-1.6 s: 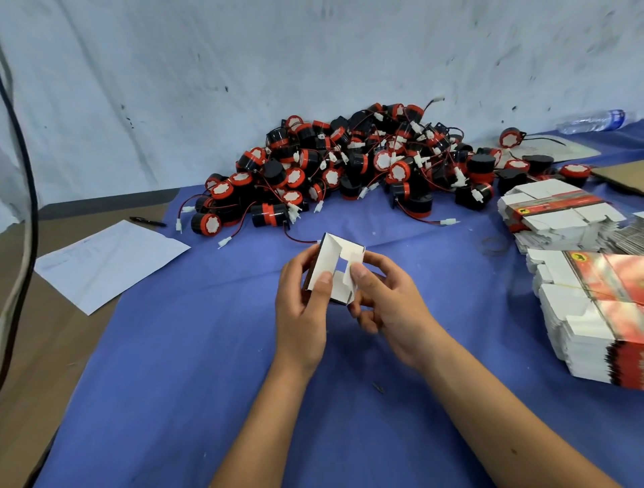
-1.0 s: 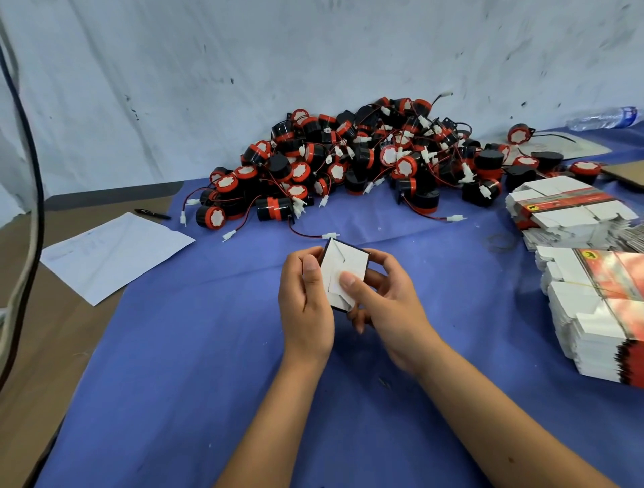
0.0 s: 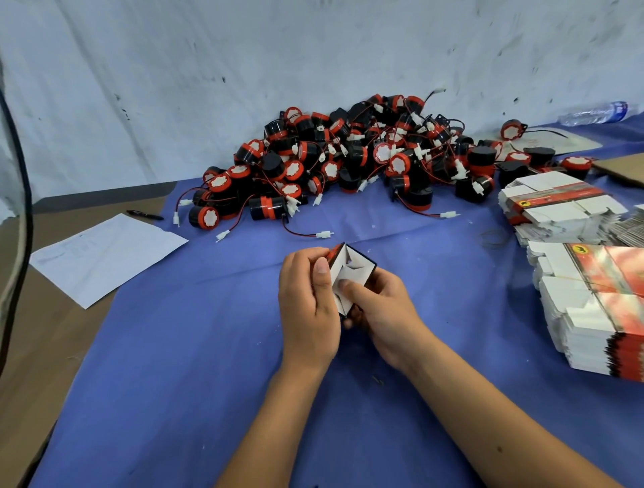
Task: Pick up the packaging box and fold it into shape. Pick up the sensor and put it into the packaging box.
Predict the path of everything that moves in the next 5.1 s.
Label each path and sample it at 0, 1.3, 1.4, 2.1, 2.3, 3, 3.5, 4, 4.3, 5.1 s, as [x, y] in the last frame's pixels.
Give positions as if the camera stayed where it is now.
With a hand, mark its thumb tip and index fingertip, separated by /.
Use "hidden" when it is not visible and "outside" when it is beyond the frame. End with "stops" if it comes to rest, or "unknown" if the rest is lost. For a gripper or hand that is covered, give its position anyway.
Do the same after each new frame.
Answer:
red and white packaging box: [349, 276] [338, 256] [347, 248] [345, 249] [323, 264] [326, 296] [316, 283] [321, 273] [324, 277] [332, 280]
black and red wired sensor: [418, 198] [418, 198] [414, 200] [393, 208] [376, 265] [298, 235] [324, 275] [315, 288] [322, 291] [325, 292]
left hand: [315, 258]/[328, 258] [317, 261]/[315, 239] [328, 256]/[324, 233] [326, 261]/[323, 240] [302, 278]/[297, 257] [307, 287]/[301, 267] [308, 294]/[300, 266] [308, 293]/[308, 271] [310, 282]/[306, 270] [314, 273]/[308, 275]
right hand: [338, 282]/[330, 275] [389, 229]/[381, 224] [409, 220]/[405, 208] [377, 209]/[406, 206] [367, 250]/[408, 273] [290, 258]/[305, 215] [328, 283]/[320, 251] [329, 280]/[336, 281] [357, 281]/[350, 277] [373, 292]/[345, 302]

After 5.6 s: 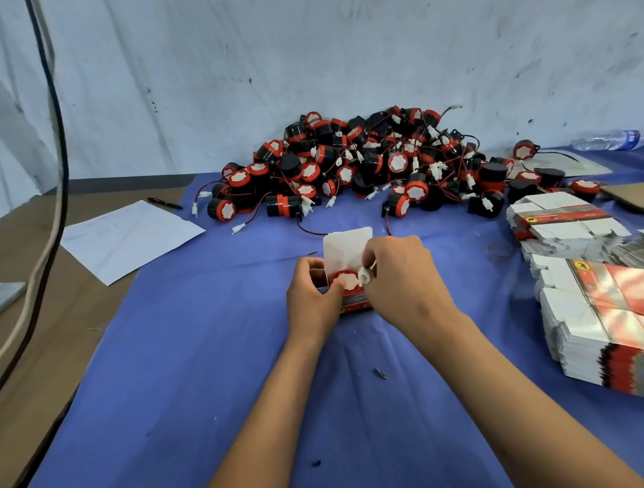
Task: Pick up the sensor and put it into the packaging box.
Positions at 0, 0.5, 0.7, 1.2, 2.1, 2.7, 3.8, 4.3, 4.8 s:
red and white packaging box: [348, 274] [346, 269] [342, 266] [344, 266] [360, 287] [364, 287] [365, 268] [368, 277] [358, 293]
black and red wired sensor: [347, 282] [346, 280] hidden hidden [359, 285] hidden hidden [367, 284] hidden
left hand: [343, 278]/[331, 268] [353, 282]/[337, 271] [350, 289]/[340, 265] [351, 285]/[341, 262] [345, 283]/[348, 274] [360, 289]/[353, 278] [369, 307]/[354, 277] [357, 306]/[348, 275] [343, 296]/[348, 273]
right hand: [379, 271]/[373, 269] [371, 270]/[363, 270] [361, 272]/[356, 275] [361, 272]/[355, 270] [370, 244]/[370, 245] [364, 270]/[358, 269] [363, 287]/[362, 300] [396, 247]/[397, 242] [372, 295]/[359, 274]

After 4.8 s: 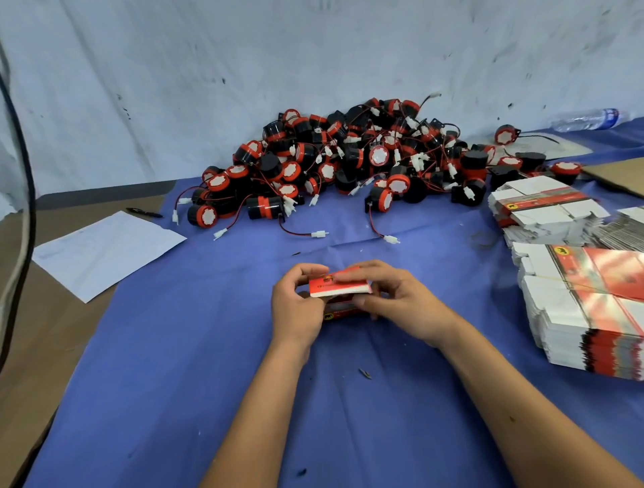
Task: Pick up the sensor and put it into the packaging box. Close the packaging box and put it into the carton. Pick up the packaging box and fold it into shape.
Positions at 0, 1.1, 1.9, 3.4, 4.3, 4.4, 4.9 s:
red and white packaging box: [340, 293] [340, 294] [343, 288] outside hidden hidden hidden
left hand: [327, 296]/[329, 273] [347, 311]/[326, 261] [320, 286]/[322, 283] outside [542, 291]/[517, 306] [547, 295]/[514, 318] [499, 280]/[496, 282]
right hand: [354, 295]/[340, 274] [345, 286]/[336, 268] [361, 282]/[359, 279] outside [582, 286]/[590, 281] [579, 280]/[587, 284] [610, 265]/outside

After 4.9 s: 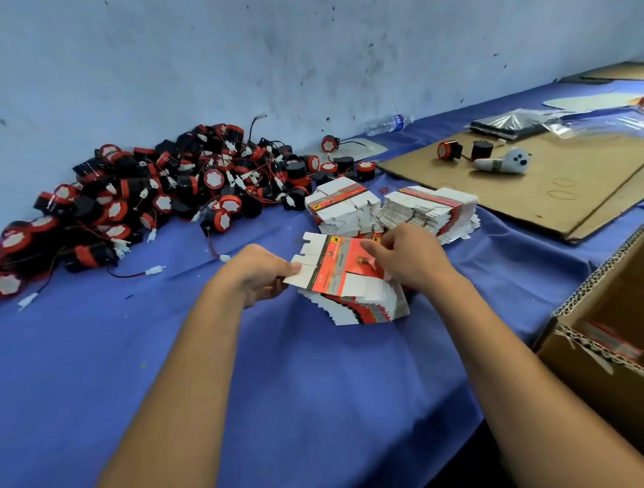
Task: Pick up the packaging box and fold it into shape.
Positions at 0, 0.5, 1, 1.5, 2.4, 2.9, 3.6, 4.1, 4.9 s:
red and white packaging box: hidden hidden hidden hidden [217, 266] [175, 280] [136, 300] [126, 341] [120, 335]
flat red and white box blank: [340, 267] [332, 249] [345, 256] [329, 259] [254, 237] [220, 268] [184, 307] stops
stack of flat box blanks: [354, 299] [372, 290] [356, 289] [358, 304] [337, 271] [347, 273] stops
left hand: [298, 273]/[293, 276] [393, 295]/[379, 265] [312, 273]/[322, 267] [318, 255]/[298, 263] [271, 267]/[259, 259] [216, 281]/[200, 276] [143, 321]/[140, 306] [105, 325]/[121, 310] [106, 323]/[126, 313]
right hand: [365, 242]/[392, 261] [360, 234]/[385, 255] [382, 227]/[405, 246] [368, 248]/[368, 264] [380, 246]/[392, 253] [291, 229]/[305, 227] [127, 367]/[156, 263] [122, 410]/[118, 284] [99, 413]/[108, 273]

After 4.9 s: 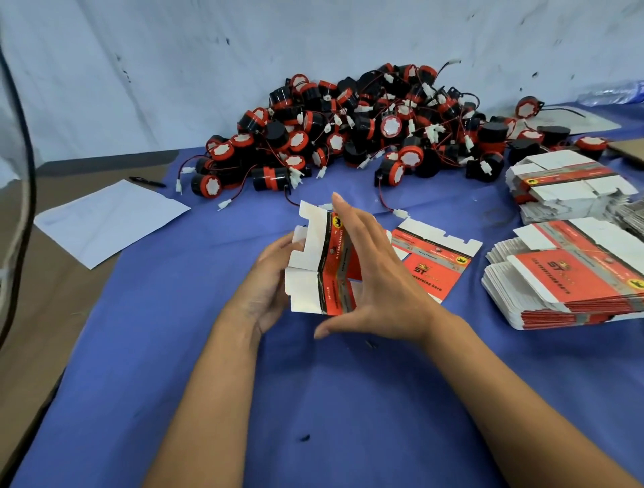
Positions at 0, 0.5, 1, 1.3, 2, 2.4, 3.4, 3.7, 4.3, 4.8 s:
red and white packaging box: [327, 262] [328, 280] [352, 233] [373, 223] [329, 251] [344, 235] [335, 250] [327, 255] [345, 245] [321, 232]
left hand: [312, 245]/[327, 241] [326, 277]/[331, 261] [337, 244]/[355, 231] [349, 232]/[364, 226] [334, 250]/[322, 214] [374, 257]/[324, 199] [324, 215]/[329, 215] [284, 212]/[285, 247] [329, 224]/[340, 202] [310, 218]/[331, 209]
right hand: [307, 330]/[337, 197] [314, 337]/[320, 216] [324, 265]/[360, 198] [335, 242]/[400, 205] [348, 248]/[351, 207] [373, 231]/[344, 216] [331, 264]/[331, 231] [332, 274]/[329, 238] [335, 259]/[337, 232] [349, 225]/[314, 224]

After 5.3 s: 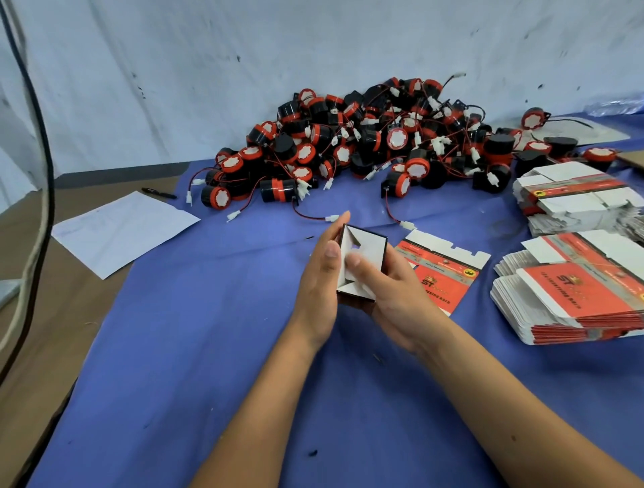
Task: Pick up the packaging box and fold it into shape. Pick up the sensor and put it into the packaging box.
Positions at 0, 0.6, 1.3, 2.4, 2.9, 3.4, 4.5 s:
red and white packaging box: [361, 262] [347, 251] [342, 225] [302, 258] [305, 264] [315, 260] [318, 266]
black and red wired sensor: [396, 184] [396, 184] [394, 180] [349, 284] [304, 249] [312, 268] [317, 271]
left hand: [345, 236]/[347, 217] [327, 234]/[334, 212] [312, 228]/[320, 222] [280, 254]/[281, 266] [291, 259]/[297, 267] [296, 259]/[300, 270] [309, 266]/[311, 275]
right hand: [349, 254]/[341, 242] [348, 261]/[351, 233] [393, 200]/[381, 174] [342, 320]/[348, 276] [303, 271]/[311, 234] [330, 279]/[332, 281] [338, 247]/[327, 244]

